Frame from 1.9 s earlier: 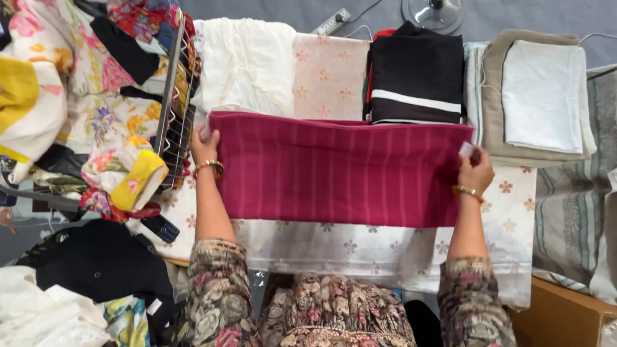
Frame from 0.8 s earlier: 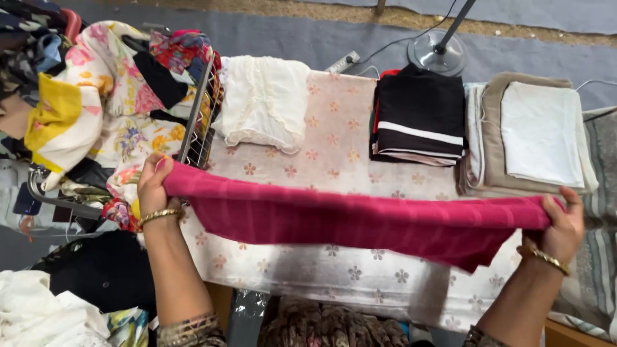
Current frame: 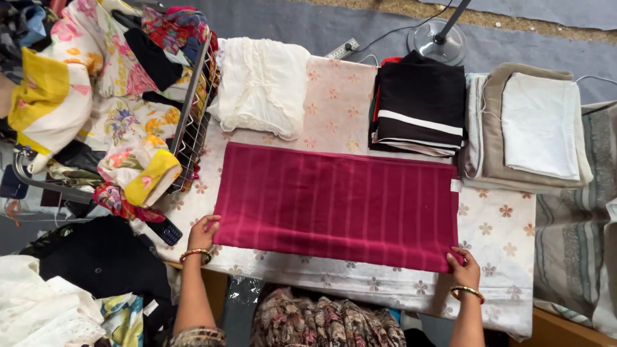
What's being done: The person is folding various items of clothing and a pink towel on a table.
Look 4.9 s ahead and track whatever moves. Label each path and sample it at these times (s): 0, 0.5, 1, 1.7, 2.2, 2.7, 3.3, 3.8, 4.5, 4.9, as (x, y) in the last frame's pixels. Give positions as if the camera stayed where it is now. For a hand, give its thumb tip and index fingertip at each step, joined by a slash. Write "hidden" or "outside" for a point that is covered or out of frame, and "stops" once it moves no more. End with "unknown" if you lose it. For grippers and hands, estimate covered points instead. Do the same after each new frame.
pink striped towel: (337, 206) (333, 208) (333, 208) (333, 208) (333, 208) (341, 210) (371, 218) (366, 217) (373, 216) (371, 215)
left hand: (219, 223)/(220, 216) (300, 224)/(296, 212) (295, 209)/(286, 190) (317, 180)/(320, 158) (310, 178)/(310, 157) (226, 210)/(209, 198) (360, 235)/(349, 205) (327, 277)/(334, 249) (288, 259)/(296, 254) (345, 268)/(350, 250)
right hand: (448, 254)/(453, 246) (361, 242)/(366, 226) (373, 225)/(390, 204) (354, 194)/(356, 171) (362, 196)/(368, 171) (440, 241)/(468, 233) (433, 250)/(451, 241) (430, 245)/(449, 235) (351, 257)/(357, 238) (351, 185)/(355, 175)

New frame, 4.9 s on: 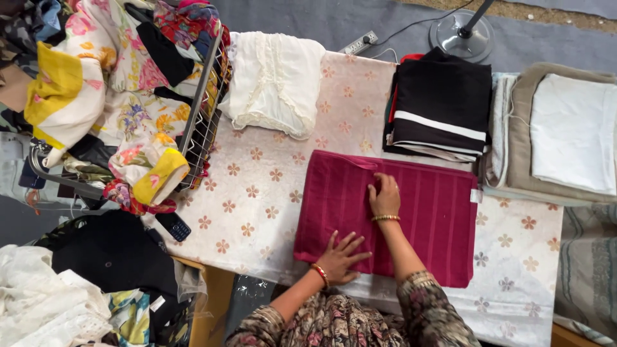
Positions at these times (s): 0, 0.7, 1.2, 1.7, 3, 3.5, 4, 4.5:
pink striped towel: (388, 217) (390, 214) (386, 216) (372, 223) (353, 210) stops
left hand: (358, 270)/(364, 252) (352, 274)/(372, 252) (360, 278)/(370, 250) (365, 214)/(373, 210) (342, 201)/(347, 181) (324, 226)/(310, 214) (323, 209)/(313, 202) (330, 246)/(316, 237)
right hand: (369, 186)/(374, 176) (384, 157)/(377, 155) (449, 250)/(476, 246) (412, 258)/(425, 239) (341, 246)/(345, 222) stops

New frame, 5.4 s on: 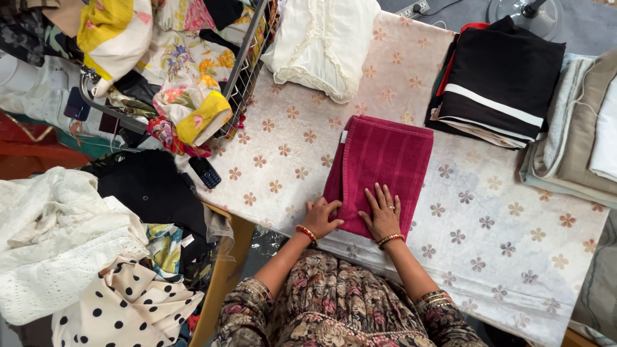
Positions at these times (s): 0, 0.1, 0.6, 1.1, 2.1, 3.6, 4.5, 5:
pink striped towel: (378, 177) (377, 177) (375, 178) (379, 178) (379, 178) (379, 181) (494, 199) outside
left hand: (343, 229)/(340, 211) (345, 223)/(344, 207) (343, 218)/(340, 217) (364, 208)/(368, 193) (362, 203)/(365, 180) (349, 183)/(340, 154) (488, 136)/(486, 123) outside
right hand: (360, 212)/(367, 188) (359, 212)/(366, 188) (358, 212)/(366, 188) (360, 212)/(363, 190) (399, 157)/(407, 135) (574, 302)/outside (538, 259)/(569, 235) outside

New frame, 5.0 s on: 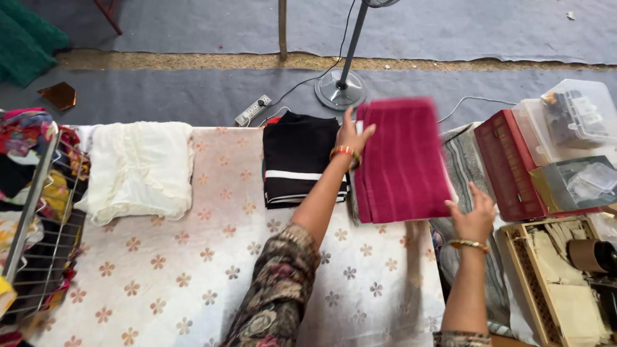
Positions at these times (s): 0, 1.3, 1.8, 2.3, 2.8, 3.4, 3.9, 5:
pink striped towel: (403, 160) (420, 144) stops
white floral dress with yellow trim: (14, 246) (14, 246) outside outside outside (171, 258) (233, 245) (292, 274)
left hand: (375, 128)/(357, 114) (126, 333)/(120, 302) outside outside outside outside (132, 284)/(119, 272) (161, 329)/(157, 328)
right hand: (444, 202)/(464, 183) (282, 291)/(278, 265) (277, 289)/(273, 253) (276, 289)/(272, 253) (273, 294)/(271, 258) (216, 338)/(231, 289) (408, 304)/(408, 281) (369, 275)/(367, 265)

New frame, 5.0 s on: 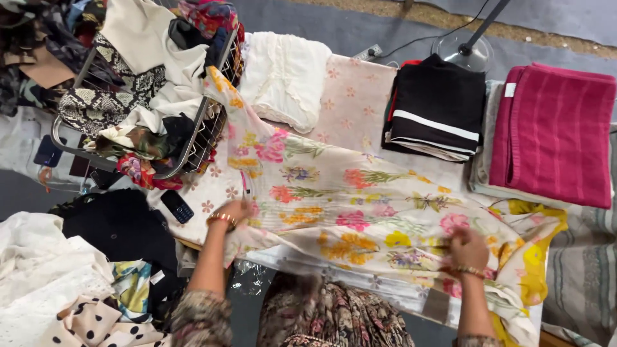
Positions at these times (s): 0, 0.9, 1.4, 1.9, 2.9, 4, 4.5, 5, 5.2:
white floral dress with yellow trim: (371, 217) (355, 231) (360, 203) (378, 146) (369, 210) (387, 217) (363, 192) stops
left hand: (250, 220)/(245, 220) (223, 200)/(220, 198) (224, 118)/(222, 119) (158, 110)/(146, 86) (221, 227)/(209, 218) (268, 166)/(270, 156) (119, 153)/(126, 154) (101, 156)/(87, 149) (100, 157)/(80, 145)
right hand: (452, 240)/(451, 232) (470, 233)/(469, 206) (585, 226)/(580, 219) outside (511, 288)/(515, 285) (358, 223)/(371, 203) (352, 202)/(362, 186) (194, 131)/(203, 112) (208, 133)/(207, 111)

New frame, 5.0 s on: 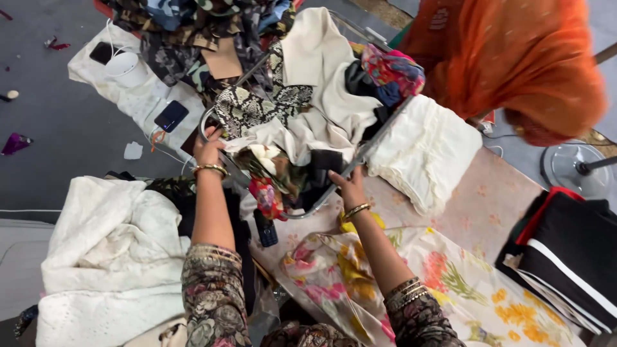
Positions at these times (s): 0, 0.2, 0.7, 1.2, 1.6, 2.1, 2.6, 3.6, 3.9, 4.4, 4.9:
white floral dress with yellow trim: (424, 284) (424, 284) (424, 284) (424, 284) (431, 322) (415, 312) (405, 313) (401, 328) (435, 302) (416, 295) (426, 289)
metal wire basket of clothes: (307, 116) (306, 121) (293, 114) (286, 113) stops
left hand: (223, 143)/(214, 129) (230, 151)/(219, 131) (215, 147)/(200, 127) (206, 146)/(175, 133) (382, 273)/(388, 245) (361, 209)/(363, 190) (359, 220)/(365, 216) (348, 205)/(355, 198) (380, 164)/(385, 159) (347, 261)/(327, 250) (320, 224)/(308, 207)
right hand: (331, 175)/(345, 158) (341, 182)/(351, 159) (329, 192)/(342, 171) (335, 208)/(348, 185) (491, 333)/(496, 324) outside outside outside outside outside outside

